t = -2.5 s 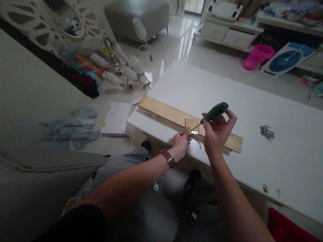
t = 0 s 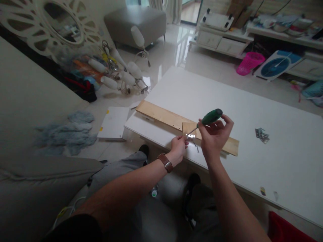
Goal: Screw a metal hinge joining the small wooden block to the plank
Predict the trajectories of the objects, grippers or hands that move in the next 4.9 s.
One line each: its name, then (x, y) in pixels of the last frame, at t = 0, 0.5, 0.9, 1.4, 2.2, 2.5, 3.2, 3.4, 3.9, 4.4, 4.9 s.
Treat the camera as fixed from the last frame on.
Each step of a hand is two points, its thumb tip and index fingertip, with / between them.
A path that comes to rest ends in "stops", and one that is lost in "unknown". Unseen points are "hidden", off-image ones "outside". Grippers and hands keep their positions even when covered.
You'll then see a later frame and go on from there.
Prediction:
green-handled screwdriver: (207, 119) (206, 118) (208, 119) (206, 120) (207, 120) (206, 120) (212, 122) (211, 122) (208, 124) (218, 116) (147, 124)
small wooden block with metal hinge: (189, 129) (189, 129) (189, 129) (186, 128) (186, 128) (186, 128) (186, 128) (186, 128) (184, 129) (183, 122) (134, 123)
left hand: (188, 136)/(187, 138) (187, 136)/(187, 137) (187, 136)/(187, 137) (182, 133)/(182, 135) (183, 132)/(181, 133) (182, 133)/(181, 133) (183, 132)/(182, 134) (182, 134)/(181, 134) (181, 132)/(180, 133) (179, 126)/(175, 128) (126, 127)/(124, 131)
right hand: (199, 124)/(219, 115) (200, 123)/(217, 114) (200, 124)/(217, 113) (197, 123)/(216, 115) (199, 124)/(215, 115) (198, 125)/(215, 113) (204, 124)/(218, 114) (200, 122)/(218, 114) (199, 121)/(218, 113) (211, 113)/(228, 109) (142, 127)/(161, 111)

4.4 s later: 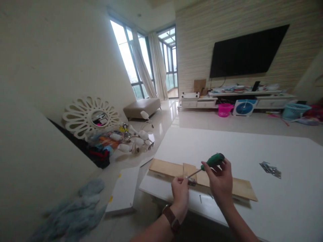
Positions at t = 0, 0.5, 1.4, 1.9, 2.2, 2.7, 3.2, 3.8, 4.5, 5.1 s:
green-handled screwdriver: (209, 163) (164, 182) (148, 183) (172, 203) (161, 174) (160, 165) (170, 194) (167, 212) (167, 219) (166, 220)
small wooden block with metal hinge: (190, 173) (152, 184) (141, 189) (162, 192) (157, 176) (154, 177) (159, 184) (158, 183) (159, 187) (161, 189)
left hand: (188, 177)/(185, 180) (147, 188)/(144, 193) (136, 192)/(134, 199) (157, 198)/(155, 203) (154, 178)/(151, 182) (152, 180)/(149, 183) (154, 189)/(151, 191) (153, 189)/(149, 191) (154, 193)/(150, 195) (155, 196)/(152, 197)
right hand: (203, 163)/(214, 156) (162, 185)/(171, 169) (144, 186)/(151, 176) (167, 205)/(181, 195) (157, 177)/(167, 170) (157, 167)/(163, 163) (164, 194)/(174, 192) (160, 212)/(175, 204) (159, 219)/(177, 218) (159, 219)/(179, 216)

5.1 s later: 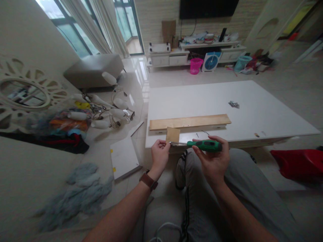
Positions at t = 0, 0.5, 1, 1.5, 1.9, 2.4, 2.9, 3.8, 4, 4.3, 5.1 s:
green-handled screwdriver: (199, 145) (197, 143) (199, 143) (199, 143) (198, 142) (198, 142) (198, 141) (197, 138) (197, 142) (198, 138) (198, 138)

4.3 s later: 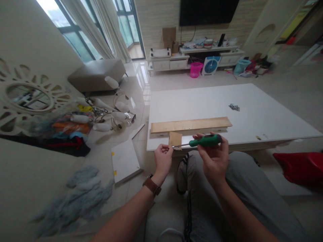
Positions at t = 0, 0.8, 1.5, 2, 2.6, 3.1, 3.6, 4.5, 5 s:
green-handled screwdriver: (200, 141) (200, 141) (200, 142) (203, 141) (202, 141) (210, 139) (179, 149) stops
right hand: (197, 145)/(210, 136) (197, 145)/(213, 137) (194, 144)/(207, 136) (195, 142)/(209, 131) (196, 141)/(209, 128) (196, 138)/(203, 129) (174, 147)/(175, 149) (177, 149)/(177, 151) (177, 149)/(178, 151)

